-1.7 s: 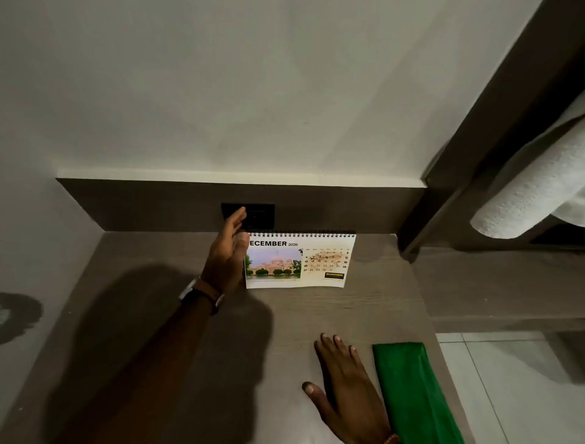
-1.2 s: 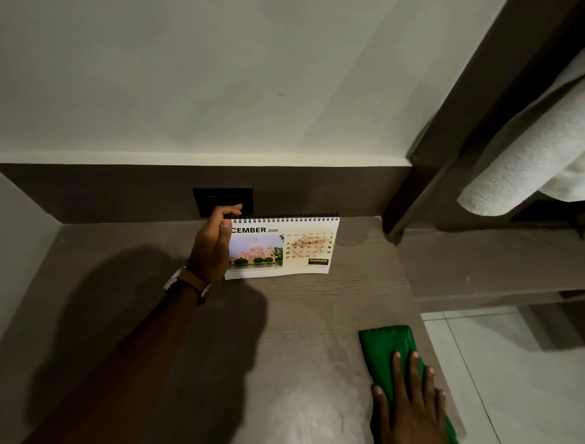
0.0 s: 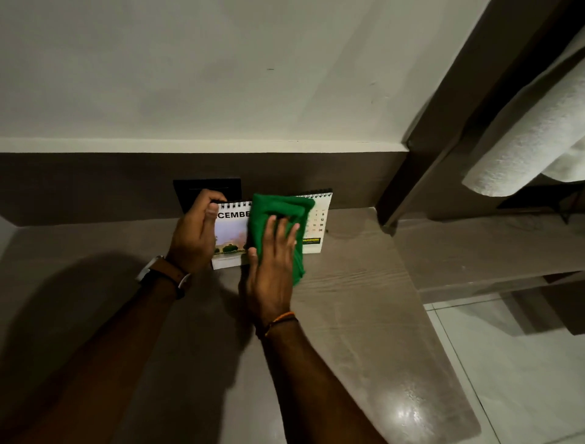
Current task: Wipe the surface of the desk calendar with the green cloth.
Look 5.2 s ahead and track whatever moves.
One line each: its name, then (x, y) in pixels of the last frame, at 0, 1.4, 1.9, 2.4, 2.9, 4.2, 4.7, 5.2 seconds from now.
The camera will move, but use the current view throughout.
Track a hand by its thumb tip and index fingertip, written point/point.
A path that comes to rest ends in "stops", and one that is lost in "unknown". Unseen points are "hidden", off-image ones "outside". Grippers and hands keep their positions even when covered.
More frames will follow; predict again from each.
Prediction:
white spiral desk calendar: (269, 230) (261, 217) (261, 216) (263, 218) (261, 222) (262, 216) (262, 218) (265, 221)
folded green cloth: (279, 234) (257, 233) (274, 214) (299, 233) (291, 244) (306, 225) (277, 231) (281, 240)
left hand: (214, 204)/(225, 202) (203, 191)/(214, 190) (206, 190)/(215, 193) (205, 189)/(215, 195) (203, 190)/(213, 193) (205, 185)/(214, 187) (206, 187)/(214, 191) (208, 192)/(216, 193)
right hand: (254, 243)/(278, 214) (238, 257)/(241, 222) (255, 245)/(267, 196) (284, 258)/(295, 211) (283, 267)/(282, 226) (297, 251)/(308, 209) (267, 255)/(266, 214) (271, 266)/(267, 223)

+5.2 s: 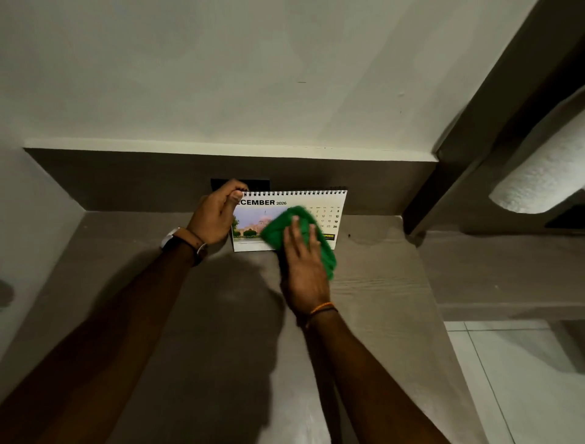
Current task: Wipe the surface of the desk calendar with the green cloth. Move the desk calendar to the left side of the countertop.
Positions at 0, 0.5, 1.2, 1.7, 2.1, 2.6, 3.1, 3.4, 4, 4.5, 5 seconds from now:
white spiral desk calendar: (287, 221) (286, 219) (286, 226) (286, 227) (284, 224) (280, 224) (247, 225) (232, 228) (177, 231) (141, 231) (141, 231)
folded green cloth: (300, 240) (282, 249) (383, 328) (386, 337) (381, 332) stops
left hand: (239, 191)/(246, 192) (237, 189)/(243, 190) (239, 197)/(249, 197) (239, 198)/(249, 198) (240, 207)/(246, 185) (227, 243)/(216, 234) (200, 256)/(189, 242) (185, 260)/(172, 243) (123, 245)/(118, 228) (84, 244)/(85, 235) (86, 248)/(84, 235)
right hand: (291, 264)/(290, 224) (272, 266)/(261, 237) (358, 344)/(376, 306) (345, 325)/(374, 299) (315, 237)/(342, 214) (310, 236)/(319, 226) (280, 240)/(288, 218) (268, 242)/(279, 216) (214, 252)/(221, 241) (174, 255)/(189, 245) (174, 254)/(189, 244)

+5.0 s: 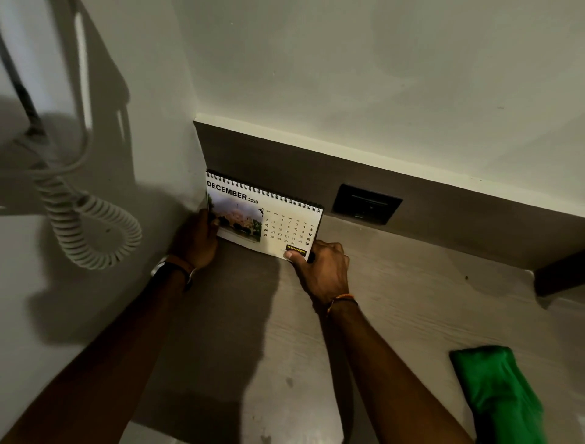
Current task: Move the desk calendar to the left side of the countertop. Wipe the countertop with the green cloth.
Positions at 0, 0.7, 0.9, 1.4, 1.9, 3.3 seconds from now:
folded green cloth: (498, 398) (498, 398) (498, 398) (513, 411) outside outside
left hand: (216, 221)/(214, 208) (277, 258)/(265, 247) (386, 328)/(380, 300) (422, 349)/(404, 297) stops
right hand: (289, 248)/(300, 241) (322, 266)/(336, 247) (409, 307)/(411, 291) (476, 424)/(494, 367) (512, 412)/(550, 400) (542, 427)/(544, 431)

